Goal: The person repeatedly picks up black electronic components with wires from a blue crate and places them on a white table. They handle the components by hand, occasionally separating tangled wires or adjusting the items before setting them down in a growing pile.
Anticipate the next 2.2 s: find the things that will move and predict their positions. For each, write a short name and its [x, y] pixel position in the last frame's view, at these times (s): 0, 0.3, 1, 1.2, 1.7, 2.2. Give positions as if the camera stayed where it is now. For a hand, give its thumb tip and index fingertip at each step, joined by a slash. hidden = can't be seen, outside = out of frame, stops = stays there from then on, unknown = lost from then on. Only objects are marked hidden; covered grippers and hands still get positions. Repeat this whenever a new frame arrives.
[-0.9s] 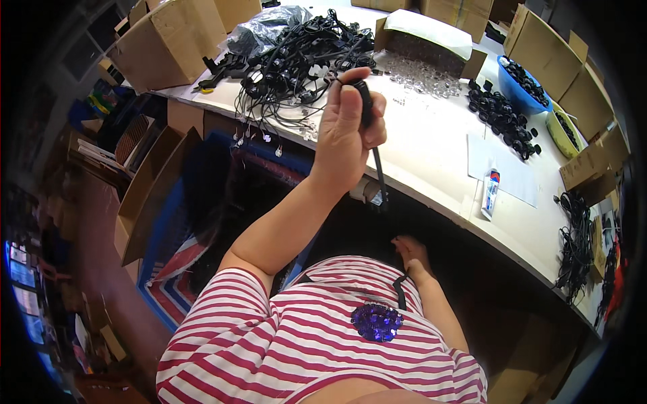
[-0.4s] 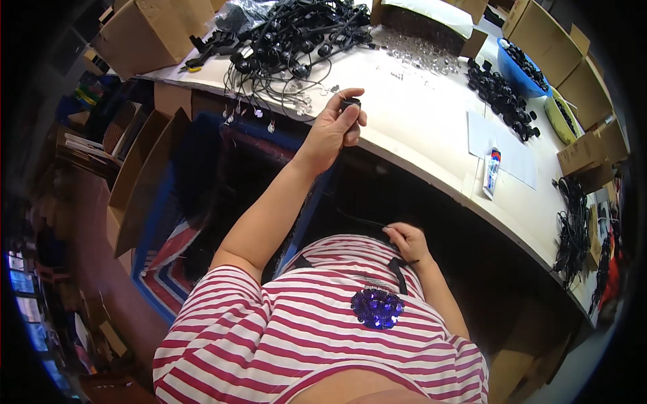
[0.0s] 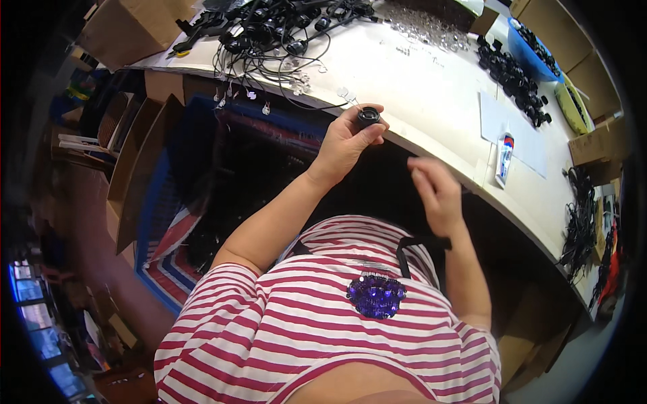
black electronic component with wire: [368, 117] [362, 137] [353, 131] [355, 148] [365, 151] [400, 141]
left hand: [381, 127]/[382, 110] [382, 147]/[378, 129] [345, 111]/[348, 108] [341, 113]/[345, 109] [376, 169]/[366, 125] [392, 132]/[410, 122]
right hand: [418, 174]/[414, 163] [361, 120]/[365, 116] [355, 125]/[356, 125] [354, 120]/[350, 127] [372, 127]/[368, 125] [463, 135]/[458, 113]

